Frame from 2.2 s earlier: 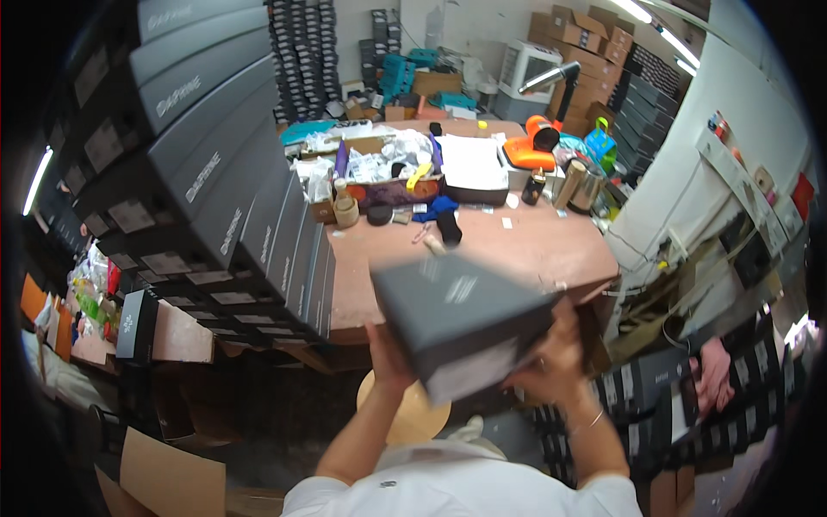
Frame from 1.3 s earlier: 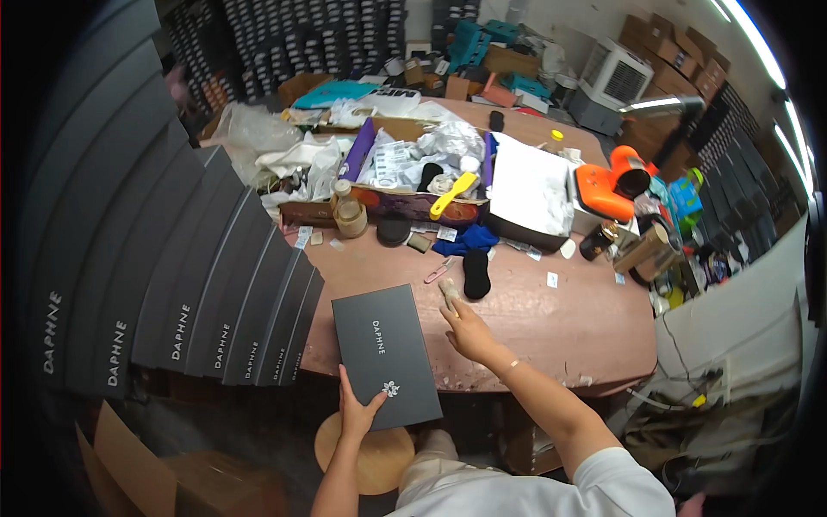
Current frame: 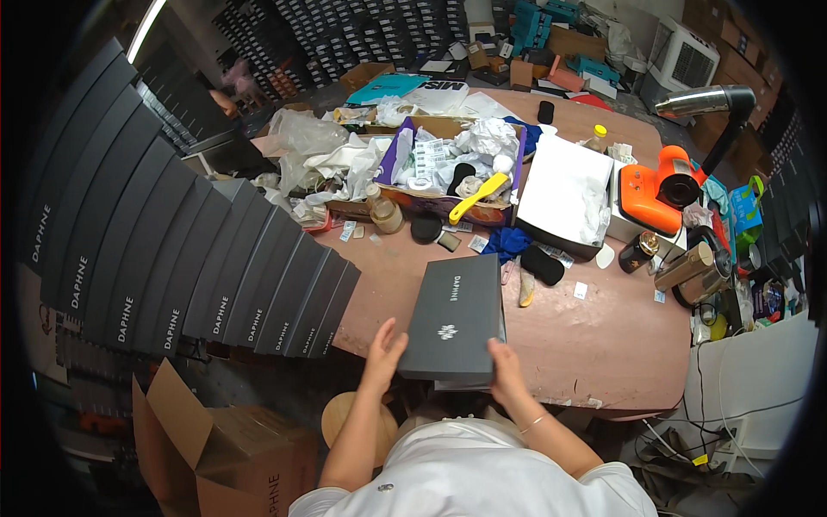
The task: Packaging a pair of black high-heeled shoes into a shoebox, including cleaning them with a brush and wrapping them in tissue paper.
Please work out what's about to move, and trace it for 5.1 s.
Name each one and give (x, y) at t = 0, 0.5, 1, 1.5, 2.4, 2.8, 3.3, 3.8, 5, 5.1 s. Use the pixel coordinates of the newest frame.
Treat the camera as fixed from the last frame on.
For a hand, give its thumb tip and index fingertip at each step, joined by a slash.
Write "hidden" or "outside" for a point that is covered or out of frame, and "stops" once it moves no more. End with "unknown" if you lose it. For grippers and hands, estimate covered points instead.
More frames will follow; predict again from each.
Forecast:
dark gray shoebox lid: (454, 317) (381, 316) stops
gray shoebox base: (465, 379) (466, 322) stops
black high-heeled shoe: hidden hidden (436, 342) (466, 323) (462, 316) (414, 359) (414, 356) (411, 355) (416, 359) (422, 371)
white tissue shoe bag: hidden (465, 328) (427, 332) (408, 332) (366, 292) stops
white paper stuffing wad: hidden hidden hidden hidden (449, 300) (404, 333) (448, 327) (449, 361) stops
white forefoot insert pad: hidden hidden hidden hidden hidden hidden (404, 335) hidden (460, 321) (460, 321)
left hand: (405, 335)/(392, 319) (364, 328)/(355, 304) (403, 310)/(418, 310) (361, 294)/(378, 294) (390, 343)/(393, 316) (380, 329)/(422, 338) (379, 333)/(415, 344) (381, 331)/(414, 343) (396, 324)/(416, 327) (395, 319)/(418, 326)
right hand: (491, 339)/(485, 348) (466, 366)/(477, 354) (469, 357)/(465, 340) (461, 326)/(465, 302) (462, 364)/(482, 346) (410, 350)/(414, 337) (445, 342)/(451, 327) (458, 351)/(464, 338) (402, 362)/(402, 354) (430, 356)/(422, 365)

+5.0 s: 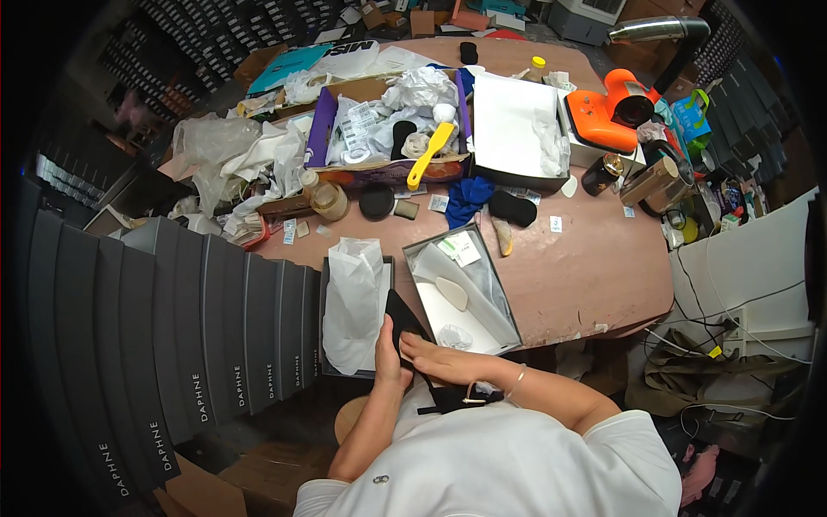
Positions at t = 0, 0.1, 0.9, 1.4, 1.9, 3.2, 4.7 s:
black high-heeled shoe: (416, 346) (427, 356) (409, 341) (416, 345) (427, 345) (352, 300) (352, 300)
white tissue shoe bag: (468, 290) (468, 290) (468, 290) (468, 290) (468, 290) (457, 274) (473, 301)
white paper stuffing wad: (454, 339) (454, 339) (442, 329) (434, 322) (413, 319) (349, 286) (349, 286)
white forefoot insert pad: (452, 293) (452, 293) (398, 330) (404, 322) hidden hidden hidden
left hand: (385, 319)/(404, 314) (383, 314)/(408, 313) (378, 334)/(410, 326) (385, 325)/(422, 327) (400, 319)/(433, 323) (450, 359)/(454, 355) (429, 287)/(438, 280)
right hand: (416, 362)/(406, 350) (439, 342)/(429, 352) (406, 352)/(403, 326) (432, 340)/(435, 305) (416, 330)/(411, 316) (471, 280)/(467, 253) (480, 289)/(464, 280)

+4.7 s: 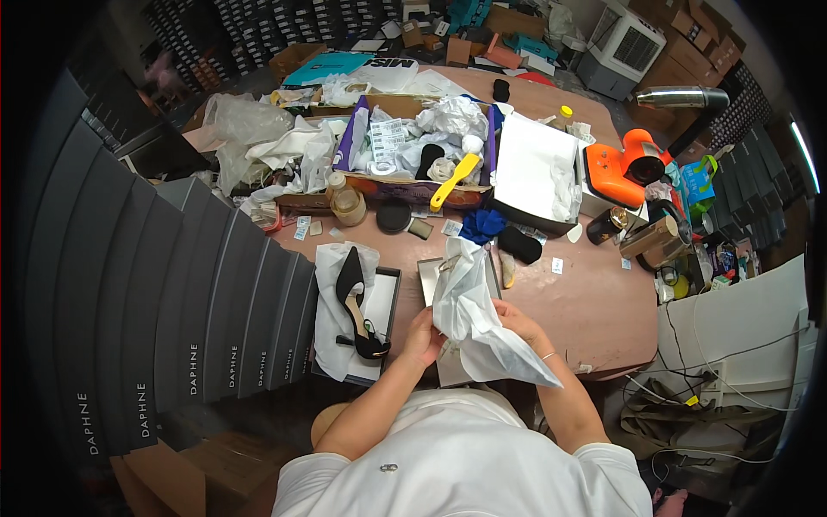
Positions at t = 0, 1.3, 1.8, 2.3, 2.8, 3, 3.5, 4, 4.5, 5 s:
black high-heeled shoe: (476, 317) (503, 345) (546, 288) (441, 337) (420, 349) (424, 356) (425, 343) (421, 361) (426, 366) (418, 349)
white tissue shoe bag: (481, 323) (460, 376) (473, 309) stops
white paper stuffing wad: hidden hidden (535, 272) (434, 319) (446, 311) stops
white forefoot insert pad: hidden hidden hidden hidden (411, 324) (418, 331) (473, 305) (473, 305) (473, 305) (450, 325)
left hand: (434, 307)/(442, 302) (415, 406)/(422, 369) (471, 358)/(477, 342) (431, 336)/(443, 335) (400, 336)/(422, 334) (398, 343)/(427, 343) (399, 341)/(414, 327) (397, 300)/(407, 303) (397, 316)/(413, 309) (387, 332)/(418, 330)
right hand: (484, 315)/(469, 305) (503, 352)/(495, 325) (564, 315)/(583, 309) (457, 334)/(449, 311) (431, 331)/(430, 324) (432, 345)/(431, 340) (395, 327)/(410, 330) (386, 336)/(396, 345) (437, 371)/(421, 376) (462, 337)/(463, 328)

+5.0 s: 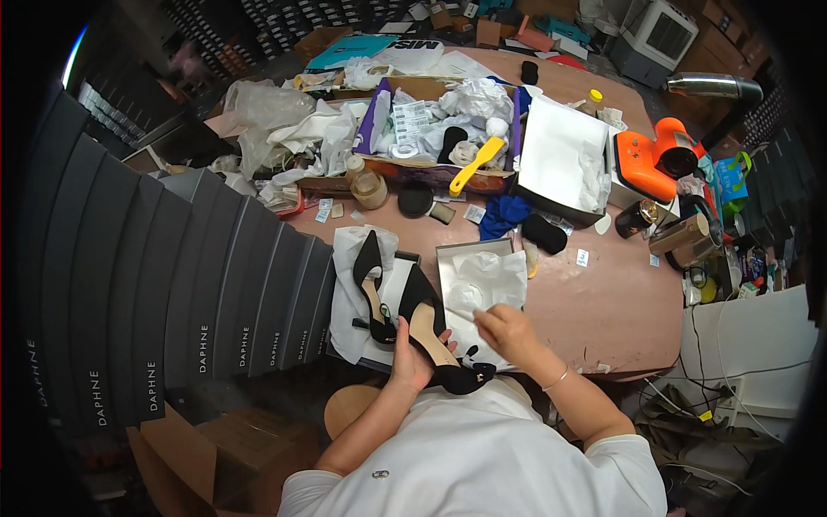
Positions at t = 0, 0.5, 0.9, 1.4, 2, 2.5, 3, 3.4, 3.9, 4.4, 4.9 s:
black high-heeled shoe: (430, 336) (433, 346) (426, 342) (433, 338) (441, 311) (425, 308) (431, 289) (460, 317) (433, 324) (405, 310) (424, 304)
yellow shoe brush: (477, 164) (477, 164) (477, 164) (477, 164) (471, 164) (521, 177) (564, 153) (481, 282) (474, 275) (486, 279) (481, 264)
white paper stuffing wad: (467, 296) (445, 312) (425, 326) (423, 322) (438, 291) (418, 287) (425, 266) (432, 278) (443, 294) (415, 283) (426, 287)
white forefoot insert pad: (463, 314) (427, 326) (415, 315) hidden hidden hidden hidden hidden hidden hidden hidden
left hand: (399, 317)/(433, 316) (420, 331)/(437, 330) (401, 323)/(432, 323) (424, 322)/(438, 324) (438, 304)/(440, 305) (421, 301)/(429, 304) (429, 279)/(441, 279) (461, 320)/(458, 301) (427, 311)/(446, 316) (415, 302)/(433, 300) (416, 298)/(437, 296)
right hand: (475, 326)/(477, 317) (445, 325)/(441, 313) (440, 329)/(434, 310) (438, 279)/(446, 251) (456, 169)/(489, 152) (510, 207)/(520, 194) (555, 180)/(569, 158) (531, 286)/(515, 261) (519, 278)/(513, 251) (484, 323)/(496, 273) (472, 291)/(488, 248)

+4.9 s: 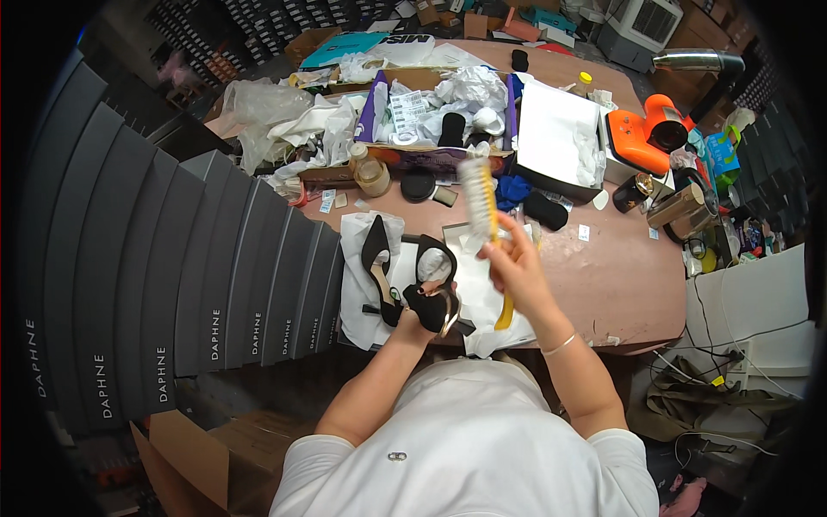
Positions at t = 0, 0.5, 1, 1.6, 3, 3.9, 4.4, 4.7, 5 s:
black high-heeled shoe: (380, 271) (380, 271) (380, 271) (380, 273) (422, 315) (465, 289) (458, 313) (452, 333) (469, 326)
black high-heeled shoe: (433, 284) (473, 311) (474, 281) (505, 281) stops
yellow shoe brush: (488, 233) (477, 261) (529, 248) (494, 284) (454, 281) (581, 268) stops
white paper stuffing wad: (381, 258) (381, 258) (381, 258) (381, 260) hidden (445, 278) hidden hidden hidden
white paper stuffing wad: (434, 265) (457, 265) (479, 265) hidden (502, 276) stops
left hand: (424, 280)/(444, 276) (457, 295)/(464, 283) (465, 283)/(481, 279) (386, 285)/(374, 279) (423, 305)/(437, 327) (447, 300)/(461, 294) (460, 344)/(442, 290) (454, 369)/(456, 315) (473, 368)/(456, 299)
right hand: (482, 261)/(492, 220) (469, 306)/(467, 281) (515, 285)/(522, 253) (501, 306)/(504, 278) (510, 275)/(500, 251) (476, 343)/(467, 276) (445, 345)/(456, 277) (465, 344)/(463, 277) (476, 341)/(463, 308)

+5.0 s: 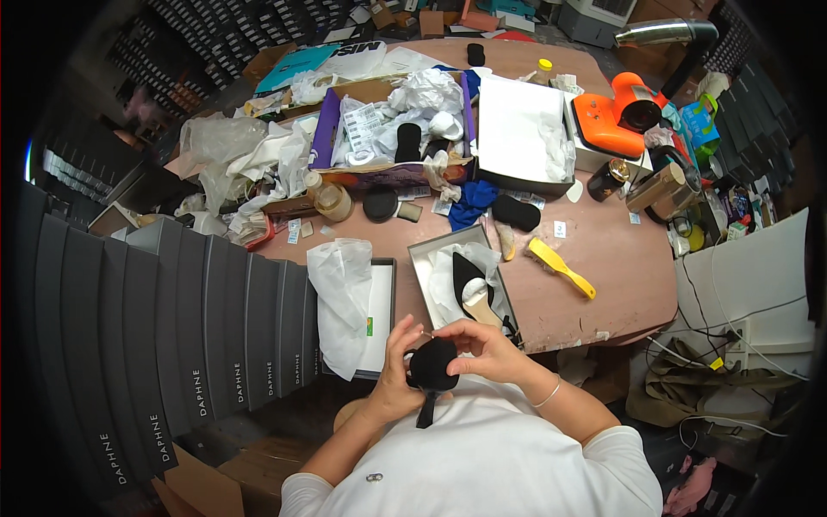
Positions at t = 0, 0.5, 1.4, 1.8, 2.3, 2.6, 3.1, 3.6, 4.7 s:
black high-heeled shoe: (433, 366) (435, 338) (453, 383) (450, 388) (431, 390) (427, 390) (427, 394) (410, 398) (426, 376)
white paper stuffing wad: hidden hidden (446, 351) (450, 358) (429, 360) (429, 359) (429, 363) (412, 370) (443, 358)
small pink thread snips: hidden (501, 240) (502, 342) (485, 378) (457, 375) (448, 377) (444, 378) (440, 381) (528, 266)
left hand: (452, 392)/(424, 327) (454, 378)/(424, 314) (453, 402)/(456, 379) (439, 402)/(437, 370) (428, 375)/(424, 370) (422, 378)/(414, 371) (419, 382)/(408, 376) (399, 390)/(396, 381) (384, 381)/(419, 362)
right hand: (447, 372)/(433, 337) (491, 235)/(493, 230) (510, 347)/(498, 342) (486, 394)/(477, 375) (467, 389)/(453, 366) (458, 389)/(442, 368) (456, 391)/(441, 372) (456, 401)/(438, 380) (524, 276)/(521, 268)

